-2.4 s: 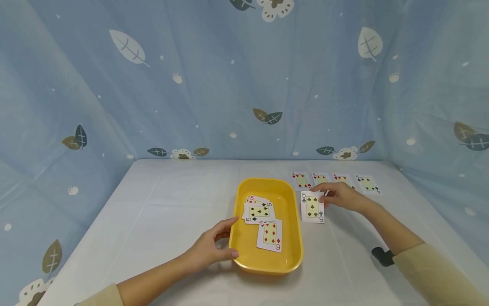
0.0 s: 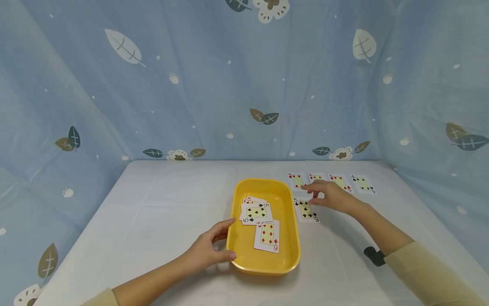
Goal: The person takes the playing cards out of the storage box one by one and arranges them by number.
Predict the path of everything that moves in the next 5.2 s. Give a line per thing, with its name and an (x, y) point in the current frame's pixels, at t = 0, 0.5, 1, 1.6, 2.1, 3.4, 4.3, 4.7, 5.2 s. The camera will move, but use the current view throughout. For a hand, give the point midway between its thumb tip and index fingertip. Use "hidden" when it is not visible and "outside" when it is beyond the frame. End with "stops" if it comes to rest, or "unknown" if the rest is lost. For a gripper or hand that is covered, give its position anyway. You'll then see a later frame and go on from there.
five of spades playing card: (256, 213) (256, 213) (256, 213) (256, 213) (256, 213) (258, 214) (264, 215) (266, 216) (262, 211)
right hand: (306, 198) (301, 194) (290, 197) (269, 199) (257, 207) (251, 217) (258, 214) (261, 206) (261, 200)

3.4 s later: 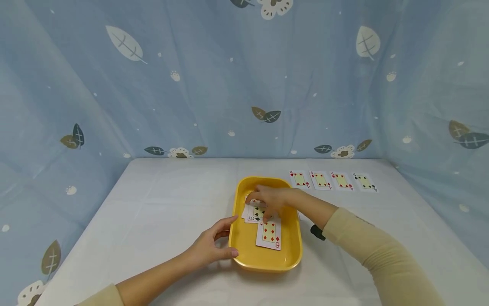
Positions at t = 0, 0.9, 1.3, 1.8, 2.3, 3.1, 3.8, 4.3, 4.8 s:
five of spades playing card: (260, 212) (266, 213) (267, 214) (264, 209) (272, 203) (311, 198) (336, 201) (335, 202) (332, 204)
right hand: (252, 216) (260, 212) (263, 205) (263, 198) (273, 191) (316, 187) (339, 190) (339, 192) (334, 196)

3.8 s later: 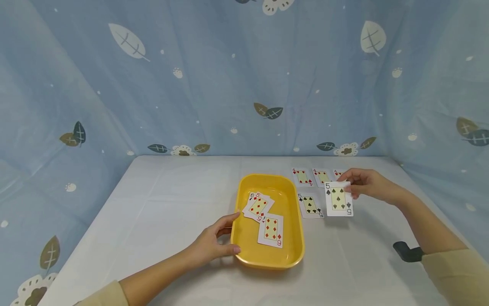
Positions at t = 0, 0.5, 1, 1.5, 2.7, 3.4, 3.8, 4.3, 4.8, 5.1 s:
five of spades playing card: (338, 199) (337, 200) (334, 203) (334, 205) (330, 205) stops
five of diamonds playing card: (258, 207) (258, 207) (258, 207) (258, 207) (258, 207) (258, 207) (258, 207) (255, 208) (262, 212) (264, 217)
right hand: (343, 188) (342, 191) (337, 194) (336, 198) (306, 180) (270, 184) (254, 202) (252, 211) stops

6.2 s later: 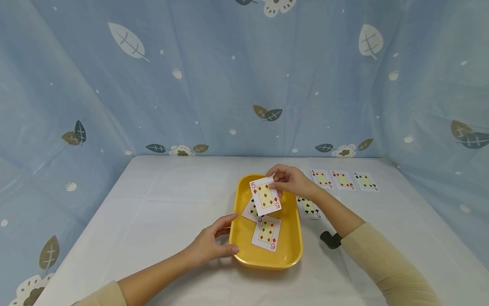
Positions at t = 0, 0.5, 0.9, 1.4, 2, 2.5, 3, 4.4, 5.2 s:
five of diamonds playing card: (265, 196) (280, 187) (295, 187) (321, 189) (348, 193) (363, 198) (365, 204) (359, 206) (358, 207)
right hand: (267, 184) (285, 175) (301, 176) (327, 179) (356, 184) (373, 190) (373, 193) (362, 199) (362, 201)

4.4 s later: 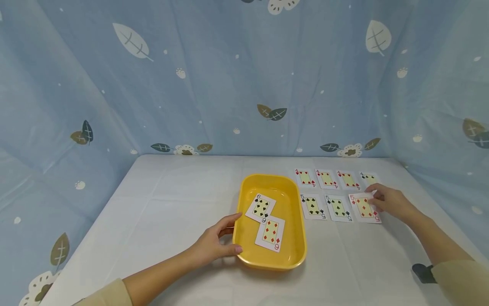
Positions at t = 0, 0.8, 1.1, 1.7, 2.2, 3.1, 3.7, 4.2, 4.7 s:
right hand: (369, 200) (368, 202) (366, 202) (351, 195) (334, 190) (295, 188) (272, 193) (264, 202) (263, 209)

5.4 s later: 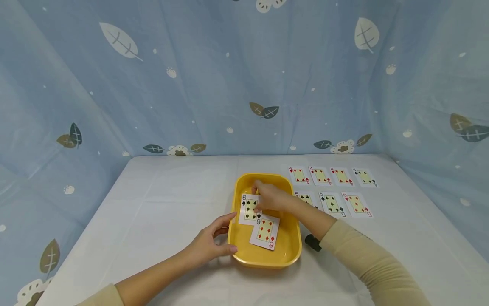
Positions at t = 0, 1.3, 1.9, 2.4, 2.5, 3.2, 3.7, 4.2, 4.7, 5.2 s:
six of spades playing card: (251, 209) (256, 199) (273, 198) (293, 205) (295, 207) (324, 216) (325, 224) (322, 237) (320, 238) (318, 238)
right hand: (251, 204) (259, 189) (277, 188) (298, 197) (301, 198) (329, 207) (329, 214) (324, 226) (323, 228) (321, 229)

